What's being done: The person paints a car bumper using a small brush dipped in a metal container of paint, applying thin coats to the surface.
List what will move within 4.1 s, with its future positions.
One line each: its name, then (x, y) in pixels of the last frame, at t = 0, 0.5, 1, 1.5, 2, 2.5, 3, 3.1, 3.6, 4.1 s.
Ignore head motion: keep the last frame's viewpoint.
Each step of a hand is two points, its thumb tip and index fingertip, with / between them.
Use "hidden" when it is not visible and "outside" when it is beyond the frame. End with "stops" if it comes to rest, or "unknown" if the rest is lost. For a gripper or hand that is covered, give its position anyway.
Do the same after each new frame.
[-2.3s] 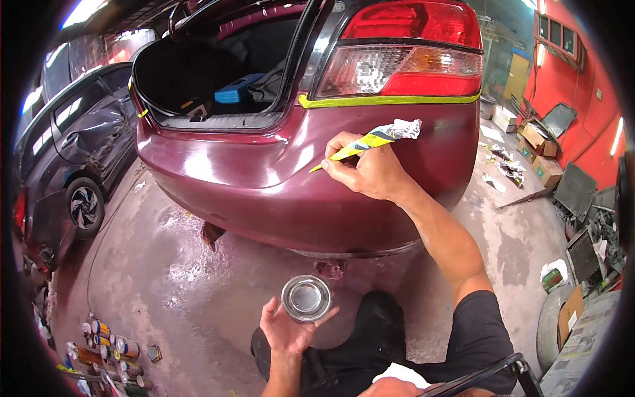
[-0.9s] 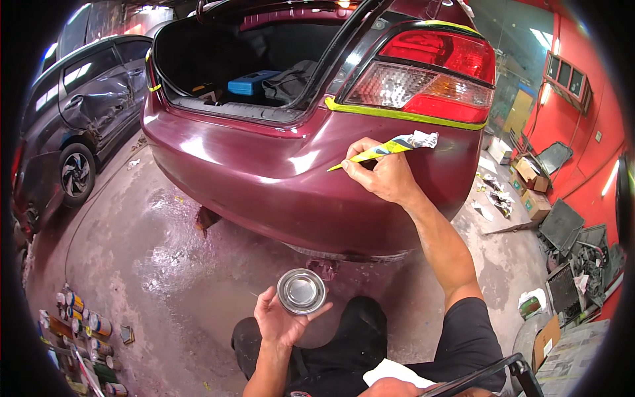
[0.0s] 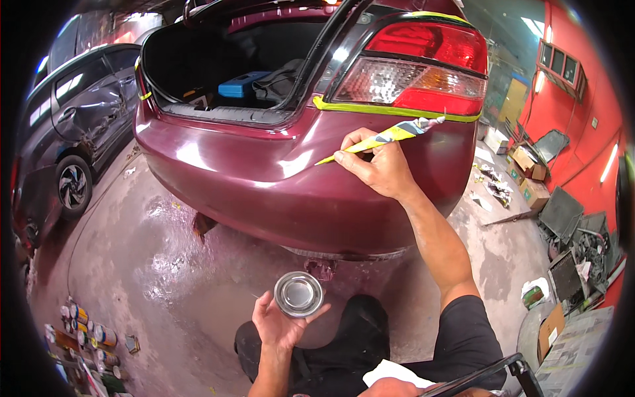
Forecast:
thin brush wrapped in yellow tape: (381, 139) (377, 124) (378, 126) (375, 127) (378, 127) (374, 132) (374, 132) (374, 132) (397, 129) (386, 225)
small round metal paint can: (299, 295) (299, 295) (298, 294) (297, 293) (297, 295) (298, 294) (299, 294) (298, 294) (300, 294) (312, 284)
left hand: (267, 291)/(297, 274) (268, 291)/(297, 274) (267, 290)/(296, 274) (267, 290)/(296, 274) (266, 291)/(294, 275) (267, 290)/(296, 274) (266, 291)/(296, 275) (267, 291)/(295, 275) (269, 290)/(298, 274) (279, 279)/(311, 263)
right hand: (337, 153)/(344, 153) (337, 147)/(340, 147) (335, 146)/(342, 150) (334, 147)/(341, 148) (336, 146)/(343, 149) (334, 153)/(341, 155) (335, 155)/(338, 156) (334, 155)/(338, 156) (367, 134)/(365, 136) (345, 261)/(346, 252)

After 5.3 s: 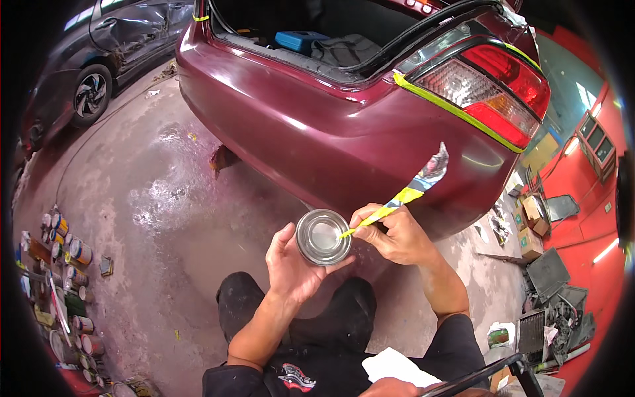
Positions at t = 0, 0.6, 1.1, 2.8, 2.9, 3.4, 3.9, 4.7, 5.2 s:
thin brush wrapped in yellow tape: (399, 200) (411, 215) (453, 154) (434, 140) stops
small round metal paint can: (323, 237) (323, 236) (323, 240) (305, 243) stops
left hand: (290, 221)/(328, 214) (290, 221)/(328, 215) (304, 237)/(328, 222) (282, 241)/(305, 224) (282, 241)/(305, 224) (283, 239)/(305, 224) stops
right hand: (353, 229)/(353, 224) (364, 233)/(358, 225) (410, 154)/(409, 152) (388, 144)/(389, 144) (388, 144)/(389, 144) (386, 145)/(389, 144) (389, 142)/(390, 141) (386, 146)/(388, 146) (385, 146)/(387, 144)

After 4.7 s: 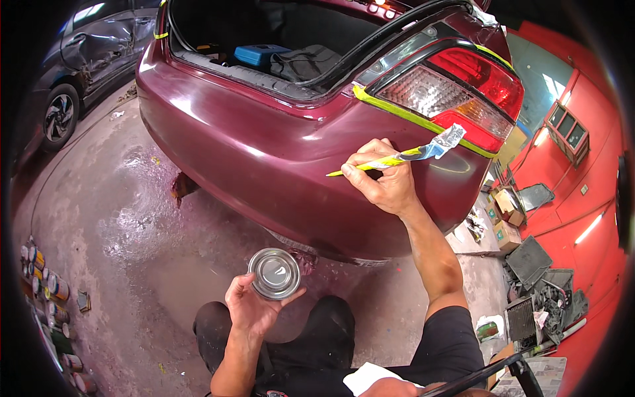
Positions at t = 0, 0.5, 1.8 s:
thin brush wrapped in yellow tape: (397, 158) (395, 157) (432, 202)
right hand: (345, 166)/(348, 165) (345, 166)/(347, 164) (388, 198)/(388, 200)

